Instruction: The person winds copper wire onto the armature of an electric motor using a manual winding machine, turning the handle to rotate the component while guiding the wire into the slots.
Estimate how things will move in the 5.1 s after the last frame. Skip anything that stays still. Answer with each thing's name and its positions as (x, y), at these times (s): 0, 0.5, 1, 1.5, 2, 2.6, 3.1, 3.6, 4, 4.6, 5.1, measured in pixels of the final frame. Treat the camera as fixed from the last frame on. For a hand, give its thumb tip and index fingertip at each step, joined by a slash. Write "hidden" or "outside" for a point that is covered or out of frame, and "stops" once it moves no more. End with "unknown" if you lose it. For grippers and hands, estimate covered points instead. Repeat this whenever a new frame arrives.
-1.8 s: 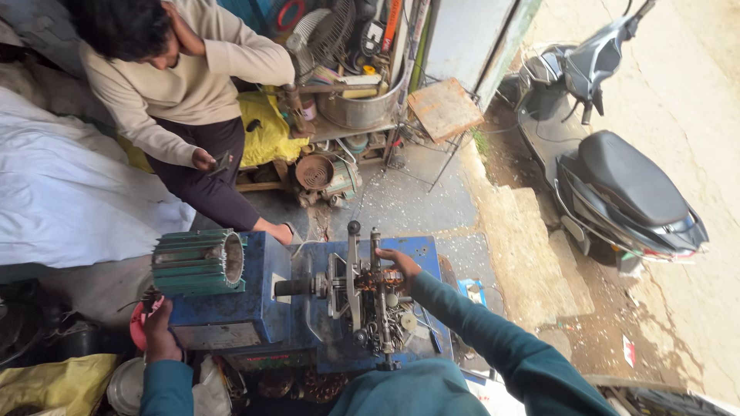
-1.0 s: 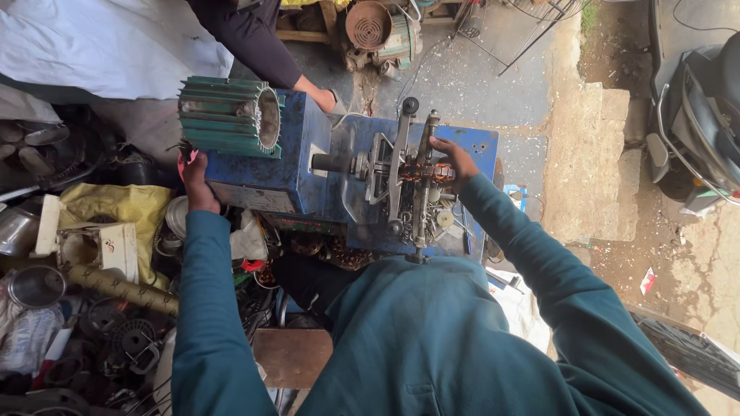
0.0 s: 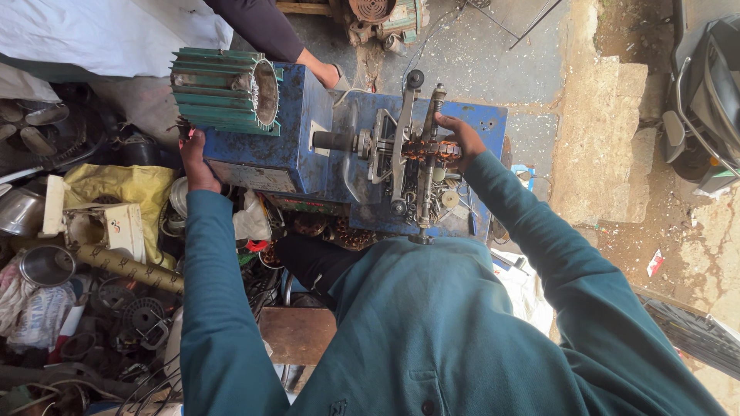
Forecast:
copper-wound armature: (432, 150) (433, 151) (433, 148) (435, 146) (443, 149) (454, 145) (459, 143) (447, 146) (456, 143) stops
left hand: (198, 134)/(200, 120) (199, 133)/(201, 121) (197, 134)/(203, 122) (209, 152)/(189, 156) (390, 131)/(386, 124) (431, 156)/(425, 158) (458, 130)/(445, 127) (428, 178)/(437, 169) (434, 132)/(427, 137) (435, 111)/(438, 99) (435, 115)/(437, 105)
right hand: (440, 114)/(442, 117) (440, 114)/(442, 118) (441, 118)/(442, 121) (421, 167)/(452, 151) (406, 169)/(420, 137) (455, 154)/(462, 137) (465, 145)/(462, 137) (463, 136)/(461, 130) (437, 171)/(443, 149) (399, 168)/(406, 144) (380, 173)/(386, 152)

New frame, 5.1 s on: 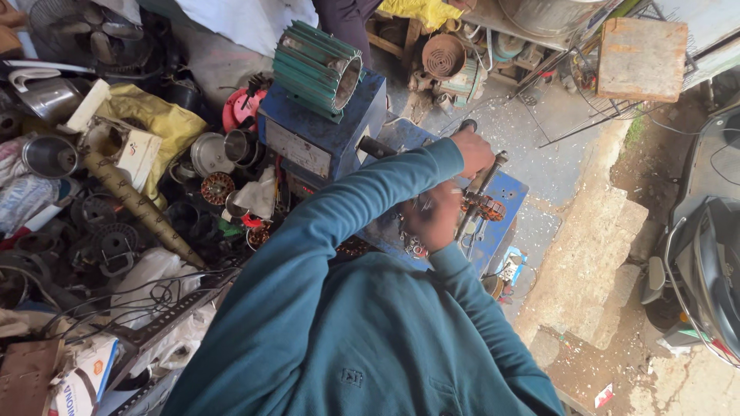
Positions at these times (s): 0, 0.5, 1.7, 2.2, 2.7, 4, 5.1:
copper-wound armature: (481, 205) (478, 204) (465, 190) (466, 185) (465, 184) (461, 187) (468, 186)
metal lever handle with black knobs: (447, 179) (441, 174) (441, 160) (440, 154) (439, 155) (443, 157) (439, 170)
left hand: (469, 175)/(475, 168) (479, 166)/(476, 164) (485, 142)/(484, 144) (486, 138)/(487, 141) (485, 136)/(486, 138) (487, 139)/(488, 141) (478, 148)/(488, 113)
right hand: (406, 201)/(420, 184) (512, 219)/(501, 208) (484, 192)/(474, 184) (487, 188)/(472, 185) (489, 187)/(478, 183) (479, 187)/(465, 186) (509, 170)/(489, 160)

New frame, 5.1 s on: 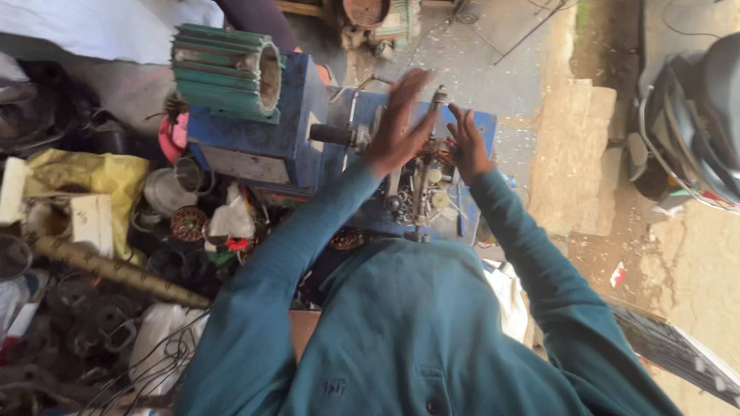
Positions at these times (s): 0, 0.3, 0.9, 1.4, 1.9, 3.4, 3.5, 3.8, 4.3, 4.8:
left hand: (433, 114)/(430, 75) (154, 176)/(148, 158) (163, 135)/(172, 127) (247, 201)/(241, 206) (315, 207)/(325, 199) (198, 117)/(196, 107) (198, 121)/(196, 110) (201, 125)/(198, 114) (202, 122)/(203, 116) (204, 122)/(209, 117)
right hand: (471, 119)/(447, 113) (476, 111)/(462, 116) (461, 117)/(441, 128) (443, 125)/(432, 122) (433, 130)/(431, 126) (430, 133)/(432, 127) (428, 141)/(429, 116) (435, 131)/(434, 128) stops

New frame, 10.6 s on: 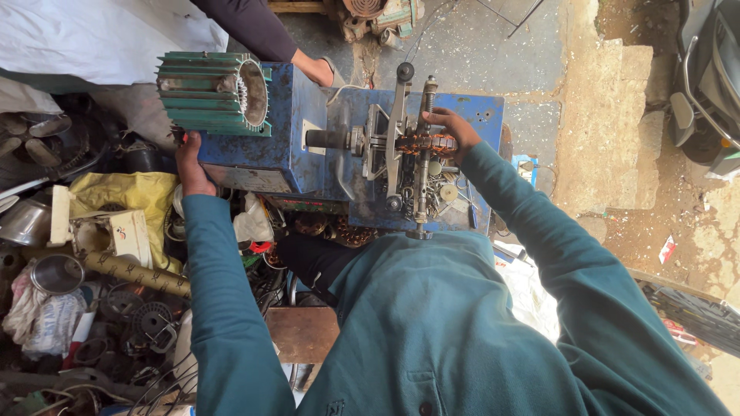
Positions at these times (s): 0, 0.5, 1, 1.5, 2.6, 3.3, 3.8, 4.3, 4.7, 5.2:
left hand: (194, 135)/(199, 123) (192, 136)/(197, 127) (192, 136)/(198, 125) (193, 136)/(196, 123) (193, 136)/(193, 122) (192, 132)/(192, 122) (184, 140)/(182, 124) stops

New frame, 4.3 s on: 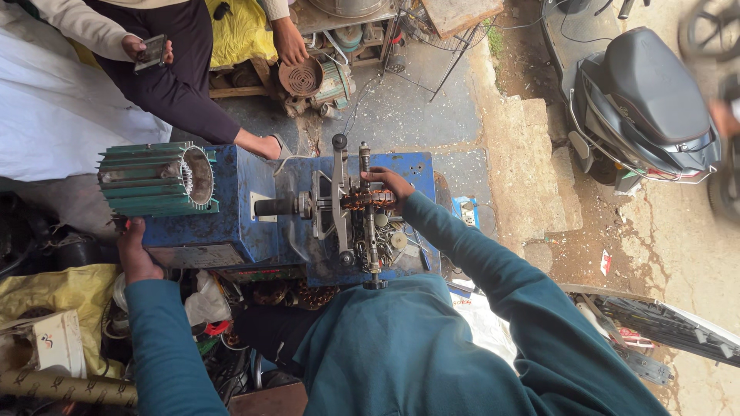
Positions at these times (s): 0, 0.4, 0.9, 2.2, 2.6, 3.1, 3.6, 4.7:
copper-wound armature: (369, 198) (370, 197) (371, 199) (374, 194) (374, 194) (374, 191) (382, 188) (391, 195)
left hand: (138, 220)/(143, 207) (141, 223)/(142, 210) (145, 219)/(141, 207) (148, 216)/(150, 206) (144, 216)/(148, 205) (144, 213)/(151, 204) (145, 214)/(146, 210) (356, 211)/(359, 201)
right hand: (363, 175)/(366, 171) (366, 173)/(367, 168) (366, 174)/(367, 171) (368, 170)/(366, 169) (368, 169)/(368, 167) (368, 168)/(368, 167) (390, 185)/(413, 162) (403, 194)/(406, 181)

